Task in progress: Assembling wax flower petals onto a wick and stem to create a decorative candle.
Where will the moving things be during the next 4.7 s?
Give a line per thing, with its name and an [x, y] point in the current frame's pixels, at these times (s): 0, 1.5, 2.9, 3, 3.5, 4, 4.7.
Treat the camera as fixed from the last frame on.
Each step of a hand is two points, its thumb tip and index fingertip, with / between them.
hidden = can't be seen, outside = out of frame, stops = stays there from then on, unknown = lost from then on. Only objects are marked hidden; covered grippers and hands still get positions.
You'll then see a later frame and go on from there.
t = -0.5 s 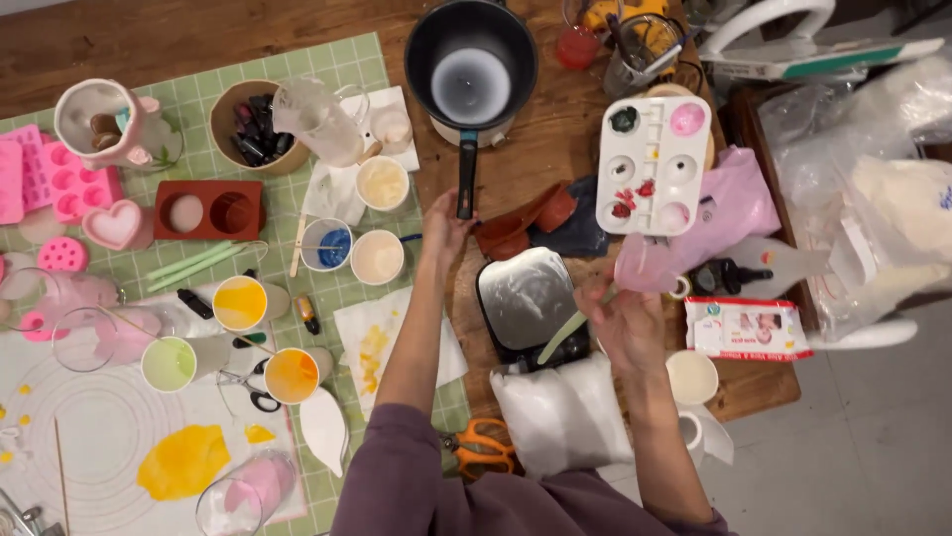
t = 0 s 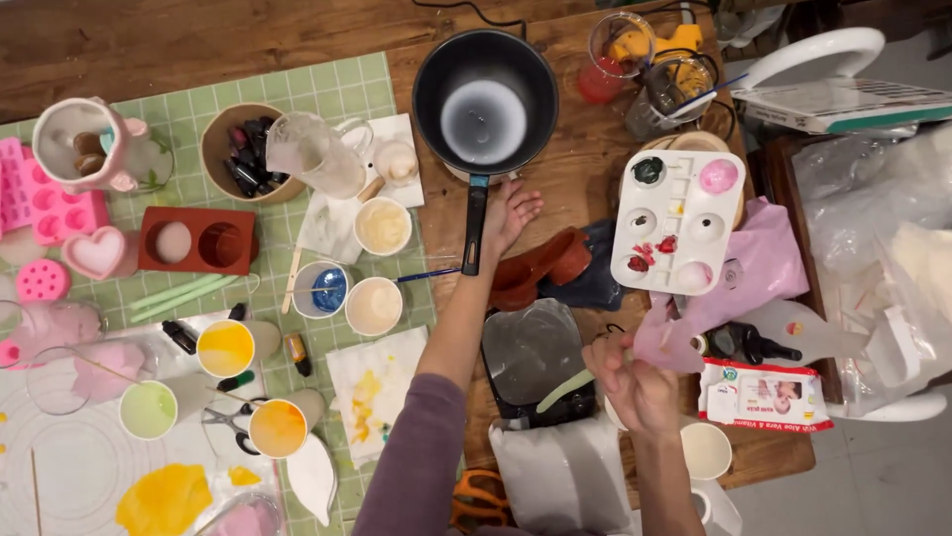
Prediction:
pink wax flower with green stem: [660, 344] [618, 382] outside outside outside [417, 485] [413, 534]
left hand: [506, 176]/[527, 182] [548, 384]/[566, 348] outside outside outside outside/[380, 526] outside
right hand: [641, 362]/[624, 345] [609, 396]/[587, 372] outside/[427, 522] outside/[451, 532] [471, 519]/[470, 501] [455, 484]/[451, 448] [457, 503]/[436, 468]

